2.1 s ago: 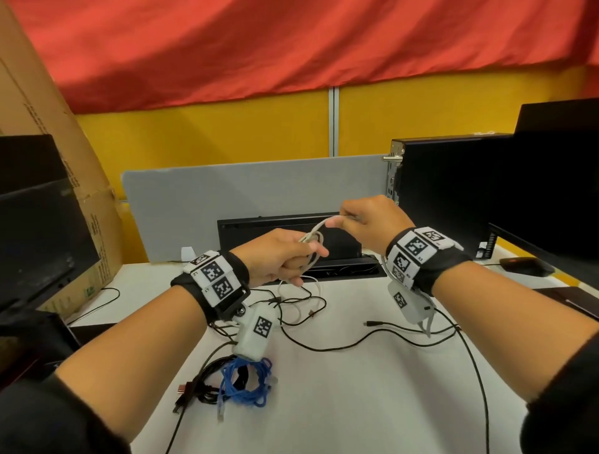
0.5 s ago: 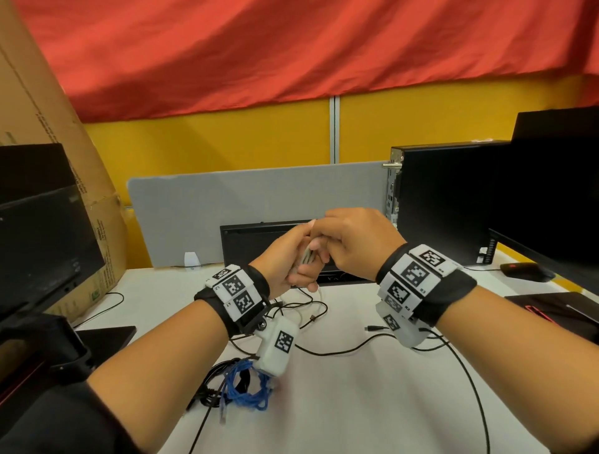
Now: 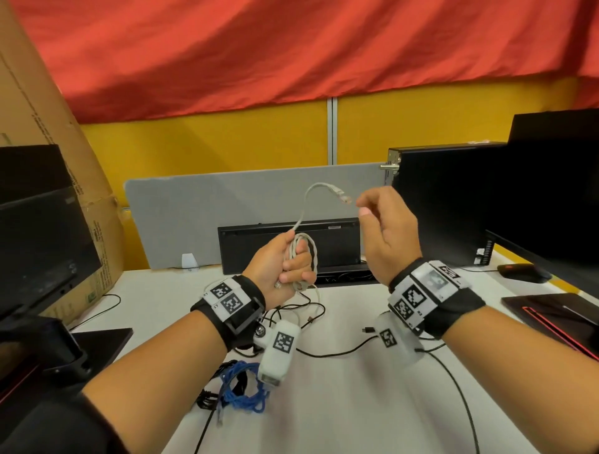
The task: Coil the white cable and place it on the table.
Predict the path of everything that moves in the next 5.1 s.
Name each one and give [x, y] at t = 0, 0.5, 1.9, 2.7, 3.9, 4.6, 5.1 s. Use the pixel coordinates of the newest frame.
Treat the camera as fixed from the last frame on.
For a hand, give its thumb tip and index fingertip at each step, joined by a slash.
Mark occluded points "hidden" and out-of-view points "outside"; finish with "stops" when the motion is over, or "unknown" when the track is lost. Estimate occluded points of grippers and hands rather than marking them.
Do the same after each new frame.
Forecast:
white network cable: [303, 249] [322, 268] [316, 286] [319, 274] [323, 268] [325, 273] [323, 264]
left hand: [297, 231]/[299, 250] [306, 231]/[318, 262] [319, 250]/[316, 272] [321, 248]/[313, 266] [311, 238]/[314, 257] [315, 242]/[328, 264] [310, 237]/[313, 260]
right hand: [364, 206]/[357, 209] [326, 252]/[322, 256] [312, 277]/[324, 255] [332, 267]/[327, 279] [336, 236]/[318, 257] [309, 270]/[318, 259] [345, 224]/[337, 237]

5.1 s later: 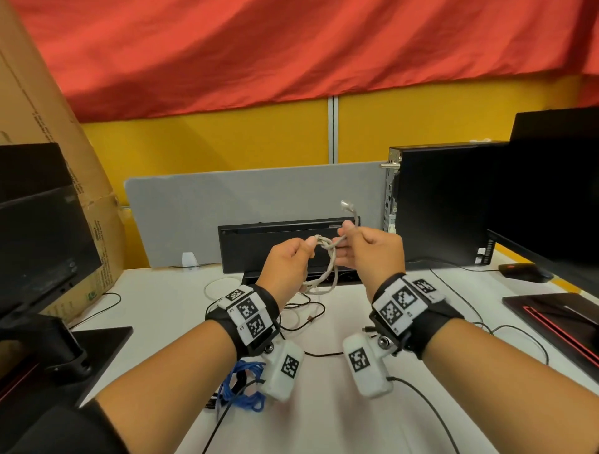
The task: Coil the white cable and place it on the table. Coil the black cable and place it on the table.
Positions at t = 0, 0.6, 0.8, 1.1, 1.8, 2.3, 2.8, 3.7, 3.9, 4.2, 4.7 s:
white network cable: [323, 263] [323, 257] [323, 258] [322, 260] [318, 261] [319, 260] [322, 255] [313, 254] [306, 265] [298, 299] [275, 356]
left hand: [309, 236]/[313, 259] [308, 231]/[313, 252] [309, 231]/[313, 252] [306, 232]/[310, 253] [305, 241]/[309, 259] [311, 254]/[319, 259] [309, 255]/[313, 258] [294, 234]/[303, 246] [293, 240]/[298, 256] [283, 285]/[291, 290] [270, 338]/[264, 340]
right hand: [345, 223]/[337, 236] [346, 234]/[344, 232] [336, 250]/[334, 247] [330, 252]/[328, 256] [319, 260]/[316, 265] [326, 257]/[318, 252] [329, 248]/[322, 242] [314, 279]/[310, 265] [309, 289]/[301, 272] [308, 310]/[306, 303] [285, 350]/[286, 362]

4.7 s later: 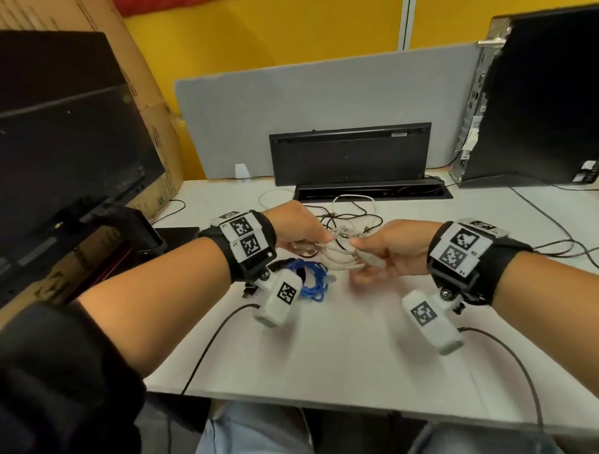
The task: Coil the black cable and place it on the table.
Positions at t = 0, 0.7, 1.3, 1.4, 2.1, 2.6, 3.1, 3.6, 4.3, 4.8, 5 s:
white network cable: [342, 250] [354, 262] stops
black USB cable: [360, 228] [379, 260] [411, 173] [417, 144] [423, 75] [412, 66] [416, 86] [424, 106] [428, 137] [385, 182] [384, 182]
left hand: [332, 238]/[325, 241] [337, 248]/[324, 253] [407, 179]/[408, 195] [399, 150]/[404, 170] [326, 70]/[328, 89] [413, 52]/[408, 76] [340, 100]/[339, 119] [330, 131]/[323, 149] [360, 95]/[382, 102] [344, 138]/[330, 110] [369, 154]/[359, 125]
right hand: [348, 249]/[347, 261] [424, 256]/[417, 247] [419, 168]/[413, 171] [434, 137]/[424, 141] [545, 82]/[534, 91] [418, 56]/[410, 60] [522, 50]/[511, 61] [541, 64]/[529, 69] [511, 181]/[496, 191] [426, 216]/[449, 232] [438, 192]/[446, 214]

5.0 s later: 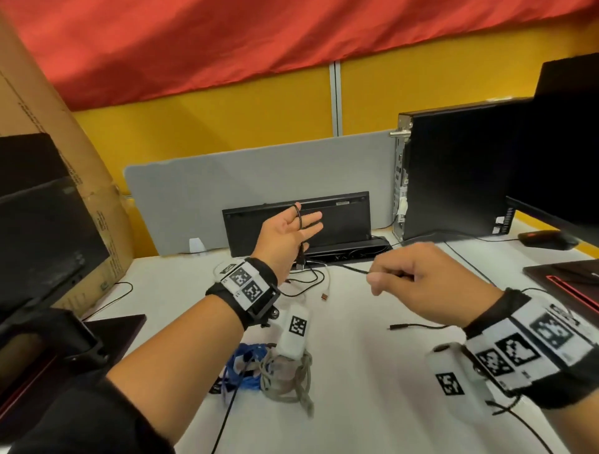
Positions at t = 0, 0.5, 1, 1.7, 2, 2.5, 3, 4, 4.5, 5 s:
black USB cable: [323, 262] [393, 311] [345, 309] [315, 309] [348, 322] [349, 323] [322, 309] [355, 321] [361, 314] [316, 305]
left hand: [308, 234]/[298, 206] [379, 337]/[414, 310] [336, 293]/[357, 294] [306, 275]/[299, 249] [349, 311]/[367, 287] [347, 313]/[375, 312] [306, 280]/[315, 265] [351, 318]/[365, 294] [345, 290]/[379, 293] [302, 275]/[310, 262]
right hand: [366, 275]/[376, 297] [431, 250]/[423, 268] [366, 306]/[352, 320] [357, 336]/[369, 359] [365, 309]/[366, 323] [374, 290]/[360, 286] [357, 337]/[339, 333] [390, 309]/[378, 305] [374, 300]/[366, 307] [354, 333]/[355, 349]

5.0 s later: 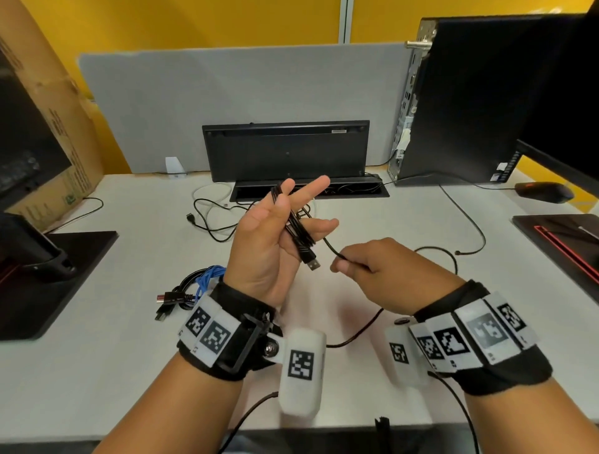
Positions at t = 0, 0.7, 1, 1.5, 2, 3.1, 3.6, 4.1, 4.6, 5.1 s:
black USB cable: [298, 229] [344, 236] [339, 234] [296, 223] [280, 216] [320, 235] [325, 243] [336, 245] [340, 243] [314, 236]
left hand: [285, 194]/[296, 183] [343, 237]/[362, 221] [345, 240]/[363, 229] [278, 197]/[284, 207] [245, 187]/[263, 183] [306, 205]/[308, 223] [311, 211]/[310, 231] [332, 212]/[339, 232] [323, 207]/[331, 233] [290, 208]/[302, 226]
right hand: [335, 261]/[334, 277] [373, 248]/[354, 251] [391, 239]/[363, 231] [406, 223]/[403, 214] [433, 192]/[425, 199] [360, 199]/[350, 172] [329, 239]/[319, 218] [342, 237]/[329, 240] [336, 244]/[337, 247] [412, 195]/[405, 202]

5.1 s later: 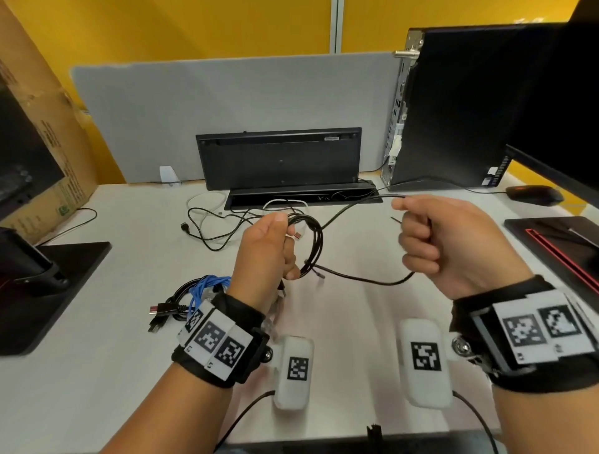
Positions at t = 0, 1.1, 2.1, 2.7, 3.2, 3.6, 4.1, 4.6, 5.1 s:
black USB cable: [305, 245] [296, 242] [316, 239] [312, 243] [318, 247] [294, 236] [275, 236] [253, 225] [291, 232]
left hand: [281, 218]/[293, 236] [266, 214]/[279, 230] [285, 207]/[303, 226] [280, 211]/[298, 230] [289, 212]/[305, 231] [261, 207]/[278, 225] [250, 208]/[265, 215] [211, 207]/[230, 212] [262, 209]/[276, 219]
right hand: [401, 203]/[394, 211] [327, 247]/[322, 230] [337, 230]/[342, 194] [326, 235]/[336, 203] [338, 237]/[319, 228] [345, 265]/[339, 244] [367, 253]/[356, 253] [344, 268]/[336, 210] [321, 242]/[328, 252]

